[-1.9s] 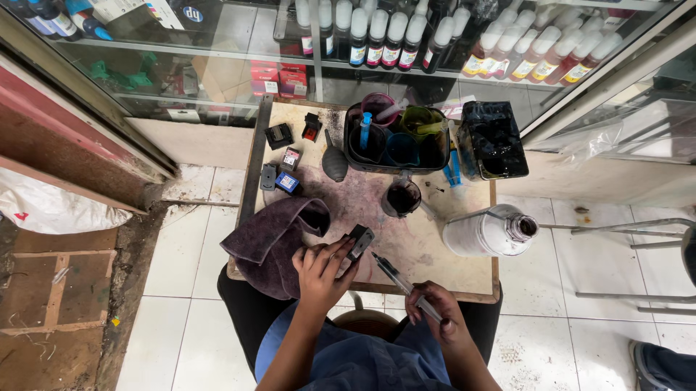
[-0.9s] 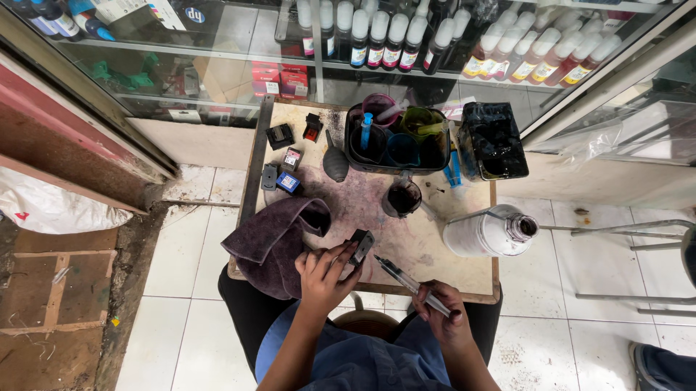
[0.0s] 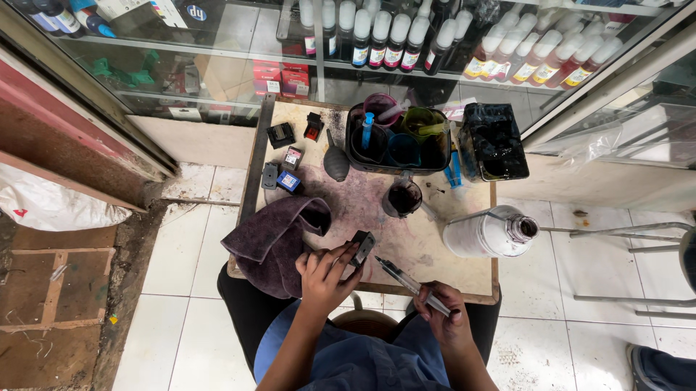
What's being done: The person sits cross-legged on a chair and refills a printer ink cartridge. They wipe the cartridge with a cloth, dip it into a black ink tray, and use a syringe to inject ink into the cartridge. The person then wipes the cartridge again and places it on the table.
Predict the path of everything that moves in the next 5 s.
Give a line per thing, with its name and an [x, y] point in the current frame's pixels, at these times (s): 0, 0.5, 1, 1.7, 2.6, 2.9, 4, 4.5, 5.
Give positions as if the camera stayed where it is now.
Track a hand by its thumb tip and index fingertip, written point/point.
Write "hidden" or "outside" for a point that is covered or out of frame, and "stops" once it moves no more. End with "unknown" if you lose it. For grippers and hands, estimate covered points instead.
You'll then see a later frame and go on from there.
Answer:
clear syringe with black ink: [413, 287] [414, 287] [414, 287] [415, 286] [414, 285] [414, 285] [414, 285] [415, 285] [441, 223]
right hand: [457, 314]/[426, 289] [457, 312]/[422, 293] [458, 313]/[422, 296] [457, 312]/[422, 300] [457, 311]/[423, 294] [457, 311]/[424, 293] [456, 308]/[423, 296] [457, 305]/[424, 295] [479, 234]/[455, 226]

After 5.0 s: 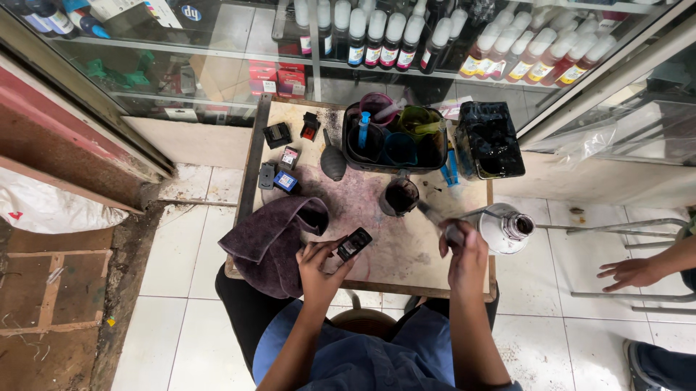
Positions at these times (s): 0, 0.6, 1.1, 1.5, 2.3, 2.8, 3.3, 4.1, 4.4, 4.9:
black ink cartridge: [353, 243] [347, 244] [342, 242] [338, 241] [324, 246] [324, 257] [321, 261] stops
clear syringe with black ink: [437, 220] [420, 197] [413, 209] [403, 211] stops
dark purple cloth: [270, 242] [270, 242] [270, 242] [270, 242] [280, 248] [285, 250] stops
left hand: [356, 255]/[341, 247] [352, 258]/[336, 246] [346, 256]/[331, 245] [342, 256]/[327, 244] [332, 258]/[313, 251] [339, 260]/[321, 253] [339, 260]/[321, 254] [338, 258]/[322, 253] stops
right hand: [475, 231]/[452, 223] [427, 199]/[425, 195] [411, 223]/[424, 200] [383, 279]/[379, 273] [351, 237]/[353, 232] [338, 263]/[334, 250] [337, 262]/[329, 251] [343, 254]/[331, 247] [345, 254]/[339, 250] [344, 259]/[342, 252]

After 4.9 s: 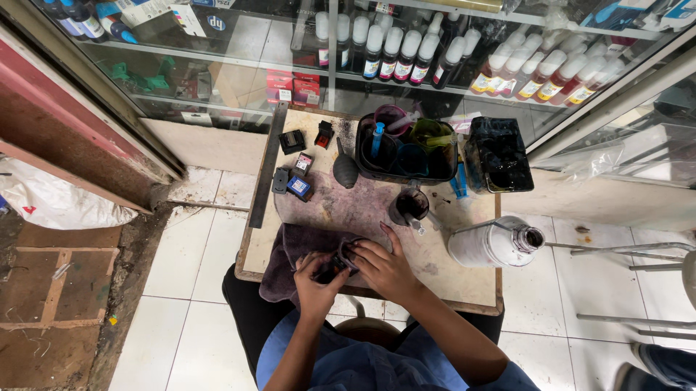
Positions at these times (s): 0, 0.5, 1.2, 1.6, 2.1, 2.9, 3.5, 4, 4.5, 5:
black ink cartridge: [329, 267] [330, 267] [333, 266] [333, 267] [345, 261] [340, 247] [293, 231] [315, 233] [323, 194] [310, 177]
dark purple cloth: [299, 252] [299, 251] [301, 250] [301, 249] [301, 251] [302, 256] [318, 252] stops
left hand: [349, 267]/[335, 261] [349, 266]/[335, 261] [351, 269]/[337, 262] [353, 269]/[339, 262] [359, 263]/[343, 253] [345, 259]/[331, 248] [304, 242]/[280, 231] [328, 239]/[308, 228] [331, 200]/[314, 194] [314, 182]/[302, 177]
right hand: [353, 265]/[351, 258] [354, 263]/[353, 259] [356, 261]/[356, 257] [357, 261]/[360, 258] [363, 254]/[364, 252] [362, 263]/[350, 255] [312, 259]/[318, 222] [360, 250]/[353, 237] [370, 267]/[360, 259] [387, 274]/[377, 268]

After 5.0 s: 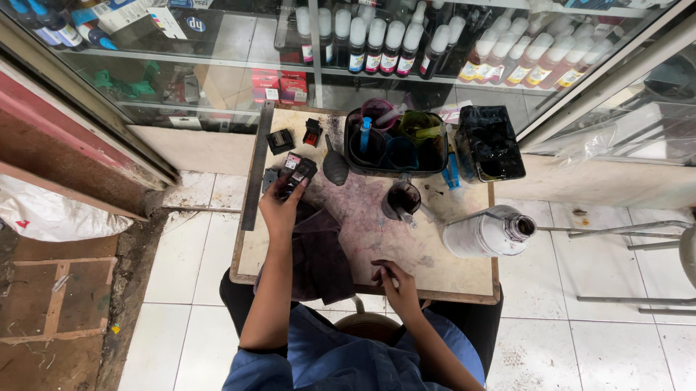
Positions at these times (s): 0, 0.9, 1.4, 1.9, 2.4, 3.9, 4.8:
black ink cartridge: [299, 176] [313, 175] stops
clear syringe with black ink: [403, 214] [403, 214] [403, 214] [403, 214] [403, 214] [405, 182] [417, 183]
square black cartridge: [281, 141] [281, 141] [281, 141] [281, 141] [283, 140] [326, 245] [326, 246]
left hand: [304, 181]/[292, 177] [318, 183]/[304, 172] [318, 167]/[308, 164] [276, 148]/[269, 139] [286, 151]/[280, 127] [318, 240]/[326, 241] [317, 242]/[323, 240]
right hand: [382, 269]/[372, 264] [383, 265]/[374, 261] [382, 267]/[376, 263] [383, 268]/[376, 265] [383, 269]/[377, 264] [405, 172]/[420, 161] [454, 260]/[531, 238]

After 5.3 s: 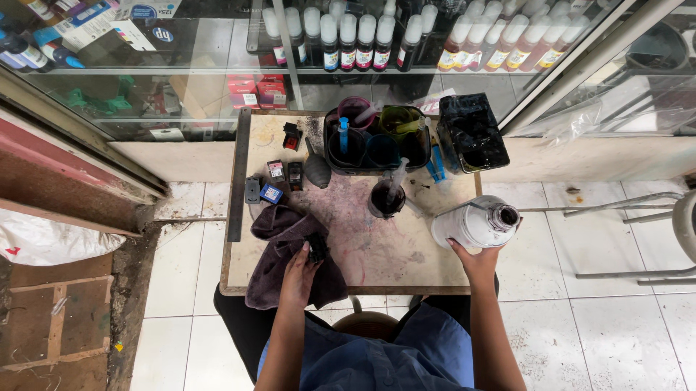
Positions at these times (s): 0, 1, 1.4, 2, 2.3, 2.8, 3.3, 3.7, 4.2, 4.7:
square black cartridge: [315, 249] [322, 238] [334, 228] [337, 228] [338, 228] [338, 228] [334, 228] [293, 232] [296, 226] [299, 232]
left hand: [307, 247]/[312, 243] [330, 240]/[325, 232] [345, 238]/[323, 222] [347, 239]/[329, 222] [347, 240]/[329, 222] [347, 240]/[329, 222] [342, 237]/[324, 219] [293, 232]/[286, 223] [292, 230]/[289, 227] [311, 235]/[295, 223]
right hand: [449, 244]/[497, 218] [535, 146]/[532, 141] [484, 119]/[495, 122] [468, 118]/[479, 120] [469, 120]/[489, 120] [486, 107]/[494, 117] [674, 188]/[627, 128] [485, 270]/[465, 256] [318, 254]/[329, 252] [331, 268]/[333, 260]

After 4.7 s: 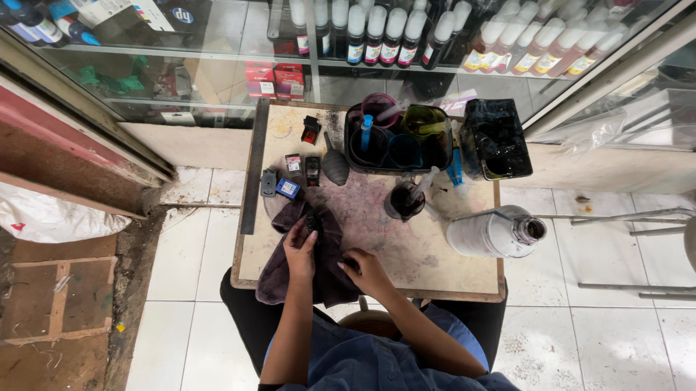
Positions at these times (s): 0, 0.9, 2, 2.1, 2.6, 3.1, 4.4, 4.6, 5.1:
square black cartridge: [309, 226] [308, 226] [316, 226] [317, 225] [317, 225] [315, 224] [409, 201] [356, 224] [356, 224]
left hand: [320, 230]/[304, 217] [322, 231]/[306, 217] [325, 235]/[313, 217] [325, 234]/[313, 216] [326, 234]/[313, 217] [327, 234]/[315, 217] [444, 203]/[435, 189] [489, 147]/[487, 139] [487, 159]/[483, 154]
right hand: [340, 264]/[341, 257] [347, 275]/[356, 273] [331, 285]/[354, 285] [331, 284]/[348, 284] [344, 290]/[353, 300] [358, 298]/[370, 308] [520, 146]/[519, 144] [518, 148]/[517, 146] [531, 146]/[531, 144]

